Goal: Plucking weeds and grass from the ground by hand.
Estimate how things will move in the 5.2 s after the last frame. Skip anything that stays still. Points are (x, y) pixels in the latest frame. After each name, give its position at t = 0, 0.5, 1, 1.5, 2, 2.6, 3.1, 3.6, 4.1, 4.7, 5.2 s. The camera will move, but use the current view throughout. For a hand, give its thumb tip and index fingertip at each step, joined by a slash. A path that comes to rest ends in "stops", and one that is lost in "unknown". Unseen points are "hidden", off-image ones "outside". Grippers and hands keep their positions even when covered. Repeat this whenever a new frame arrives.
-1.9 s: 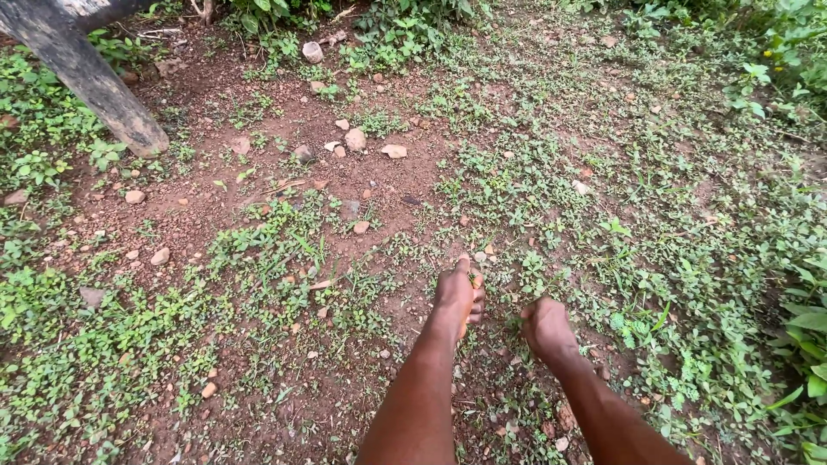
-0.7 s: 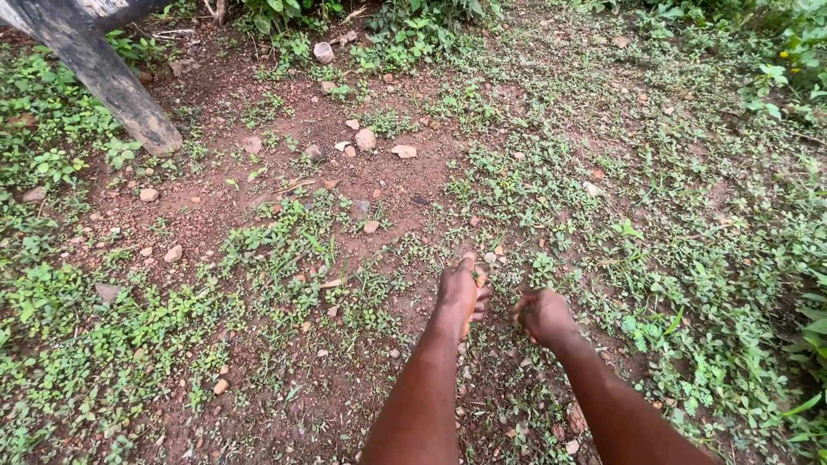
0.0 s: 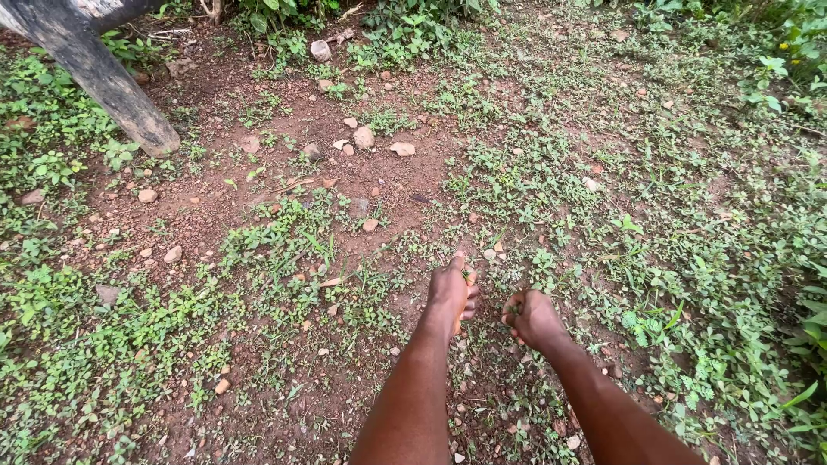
bunch of plucked green weeds: (467, 275) (461, 277) (464, 274) (455, 273) (446, 272) (449, 271) (446, 271) (452, 273) (454, 272) (454, 272) (444, 269)
left hand: (456, 258)/(476, 279) (451, 257)/(470, 282) (451, 255)/(471, 278) (443, 255)/(463, 274) (435, 254)/(453, 277) (440, 255)/(458, 276) (436, 254)/(454, 277) (442, 254)/(460, 278) (445, 254)/(465, 279) (444, 255)/(463, 278) (436, 251)/(453, 275)
right hand: (507, 317)/(506, 319) (499, 322)/(492, 332) (477, 326)/(473, 324) (476, 308)/(472, 307) (464, 314)/(458, 322) (474, 337)/(468, 335) (488, 334)/(480, 333) (504, 325)/(491, 323) (489, 337)/(485, 347) (470, 354)/(472, 342) (487, 329)/(485, 346)

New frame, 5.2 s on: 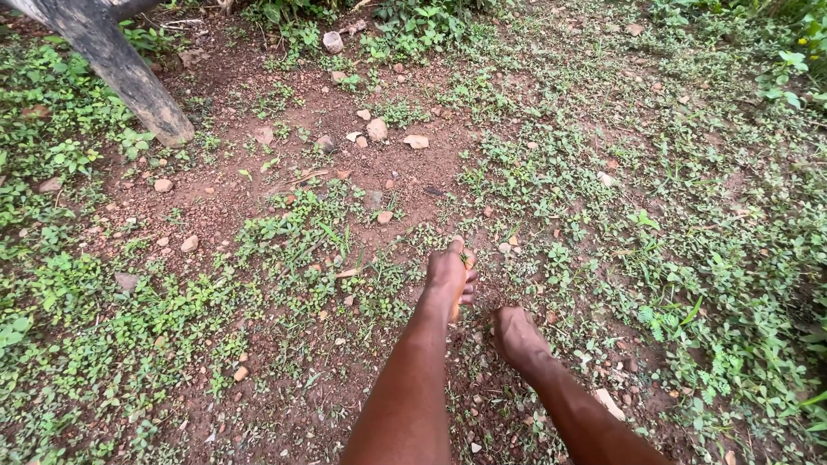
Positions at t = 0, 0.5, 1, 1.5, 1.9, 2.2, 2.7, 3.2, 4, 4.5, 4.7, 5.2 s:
bunch of plucked green weeds: (464, 260) (462, 262) (465, 263) (461, 261) (457, 259) (458, 259) (459, 259) (484, 267) (491, 268) (490, 266) (491, 263) (485, 262)
left hand: (456, 242)/(473, 265) (452, 245)/(473, 266) (456, 248)/(473, 270) (451, 246)/(470, 269) (449, 241)/(466, 264) (448, 243)/(465, 264) (451, 244)/(467, 265) (477, 255)/(492, 275) (483, 256)/(498, 276) (483, 254)/(498, 273) (484, 253)/(499, 271) (479, 250)/(494, 268)
right hand: (503, 321)/(500, 337) (515, 302)/(510, 309) (497, 325)/(493, 337) (508, 297)/(500, 290) (464, 320)/(463, 315) (501, 295)/(490, 303) (496, 308)/(483, 310) (557, 315)/(562, 318) (550, 303)/(565, 301) (552, 295)/(551, 296) (541, 284)/(543, 280) (562, 290)/(557, 301)

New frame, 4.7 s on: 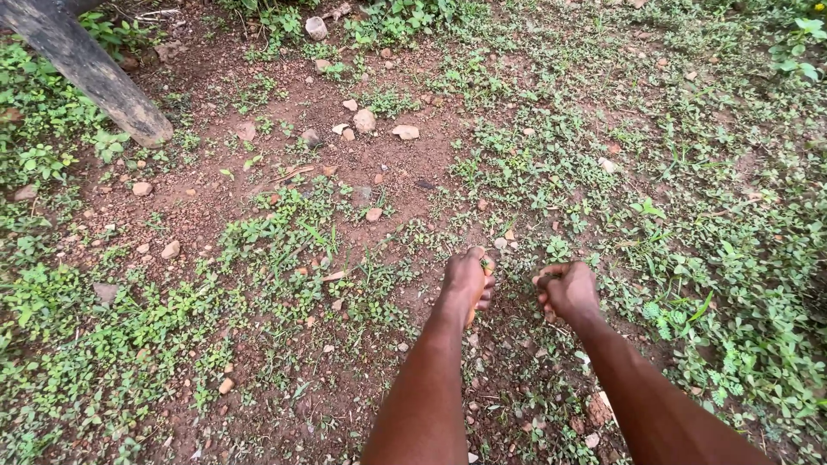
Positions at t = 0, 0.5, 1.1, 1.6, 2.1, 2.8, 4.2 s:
left hand: (477, 253)/(493, 271) (471, 250)/(488, 269) (466, 244)/(481, 267) (466, 246)/(481, 265) (466, 246)/(482, 267) (462, 245)/(476, 267) (453, 228)/(490, 223)
right hand: (539, 282)/(541, 278) (562, 287)/(556, 298) (542, 280)/(541, 271) (550, 255)/(543, 248) (535, 268)/(526, 276) (520, 273)/(515, 279) (476, 246)/(463, 243)

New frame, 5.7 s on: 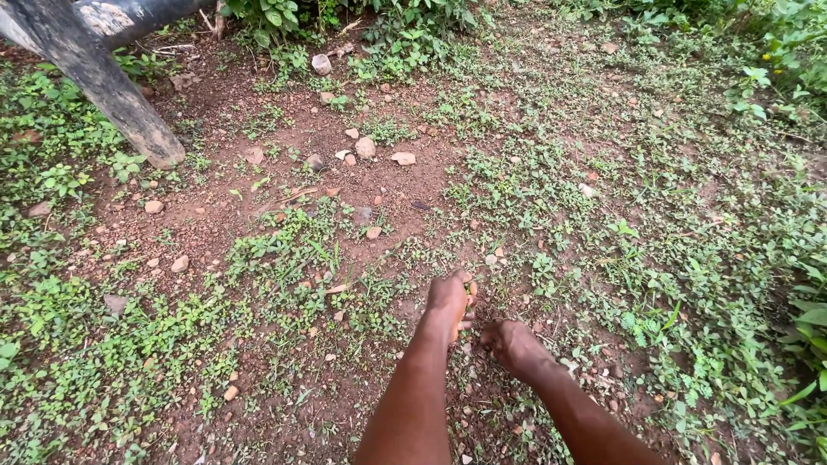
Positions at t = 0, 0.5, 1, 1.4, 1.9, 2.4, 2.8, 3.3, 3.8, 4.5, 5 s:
bunch of plucked green weeds: (468, 289) (462, 293) (465, 291) (469, 290) (472, 287) (522, 297) (546, 307) (585, 307) (615, 328) (619, 324) (597, 313)
leafy green weed sprig: hidden hidden hidden hidden hidden hidden hidden hidden hidden (662, 437) (687, 389)
left hand: (462, 276)/(476, 293) (456, 279)/(467, 297) (459, 279)/(472, 297) (462, 276)/(475, 292) (468, 274)/(479, 293) (515, 284)/(525, 298) (542, 295)/(550, 315) (581, 294)/(594, 314) (615, 317)/(623, 334) (618, 310)/(627, 331) (595, 298)/(602, 314)
right hand: (504, 346)/(489, 346) (512, 329)/(500, 331) (499, 332)/(493, 345) (520, 338)/(510, 343) (547, 326)/(536, 331) (568, 354)/(578, 360) (599, 346)/(602, 355) (647, 344)/(642, 344) (685, 372)/(683, 376) (653, 413)/(666, 431) (699, 386)/(674, 394)

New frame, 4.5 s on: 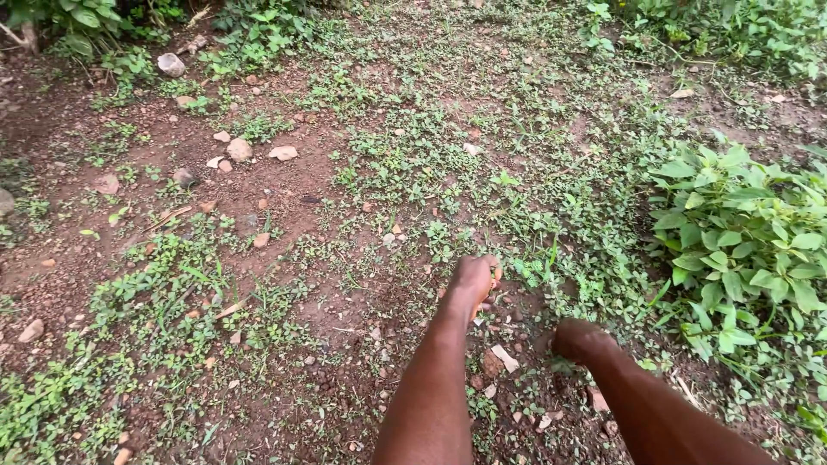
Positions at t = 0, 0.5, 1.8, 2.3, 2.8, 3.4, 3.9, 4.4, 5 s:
bunch of plucked green weeds: (494, 273) (473, 268) (473, 274) (468, 272) (413, 270) (356, 273) (342, 280) (353, 279) (388, 286)
leafy green weed sprig: (561, 359) (570, 312) hidden (528, 263) (390, 245) (334, 259) hidden hidden hidden
left hand: (491, 260)/(502, 277) (468, 254)/(477, 267) (467, 264)/(476, 273) (460, 258)/(469, 268) (385, 260)/(410, 266) (333, 265)/(358, 258) (330, 250)/(352, 253) (342, 277)/(356, 280) (376, 284)/(392, 287)
right hand: (551, 341)/(563, 353) (579, 307)/(561, 320) (562, 311)/(571, 324) (544, 238)/(535, 248) (414, 237)/(416, 250) (331, 268)/(333, 265) (344, 270)/(339, 285) (370, 266)/(370, 273) (441, 360)/(437, 348)

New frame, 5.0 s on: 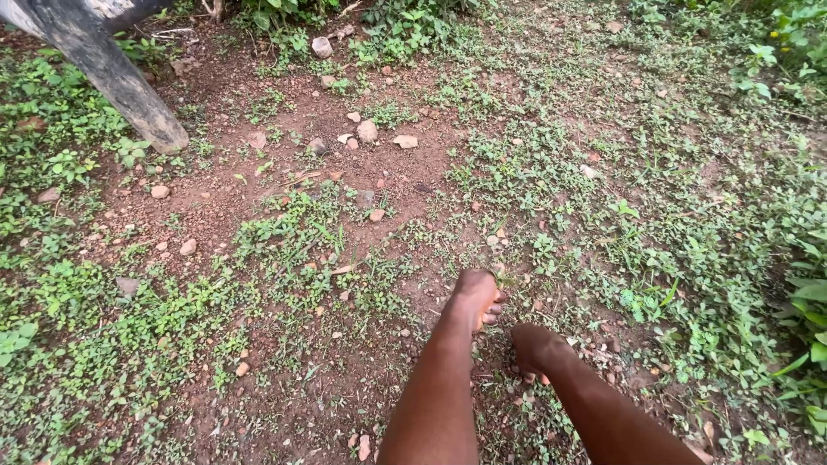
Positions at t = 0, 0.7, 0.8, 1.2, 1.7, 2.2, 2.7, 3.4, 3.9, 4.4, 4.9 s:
bunch of plucked green weeds: (499, 284) (487, 285) (485, 285) (479, 283) (481, 276) (470, 276) (467, 276) (445, 244) (404, 248) (408, 233) (400, 197)
left hand: (489, 280)/(501, 286) (478, 287)/(486, 290) (477, 284)/(487, 289) (473, 280)/(481, 288) (474, 277)/(483, 281) (462, 274)/(472, 279) (461, 273)/(471, 282) (430, 228)/(445, 235) (372, 213)/(423, 206) (381, 216)/(398, 220) (390, 172)/(399, 167)
right hand: (528, 370)/(526, 358) (513, 336)/(534, 328) (513, 334)/(529, 337) (532, 317)/(526, 323) (519, 339)/(511, 346) (477, 349)/(471, 348) (470, 336)/(472, 343) (455, 244)/(449, 245) (417, 231)/(405, 238) (410, 219)/(424, 222) (394, 164)/(372, 185)

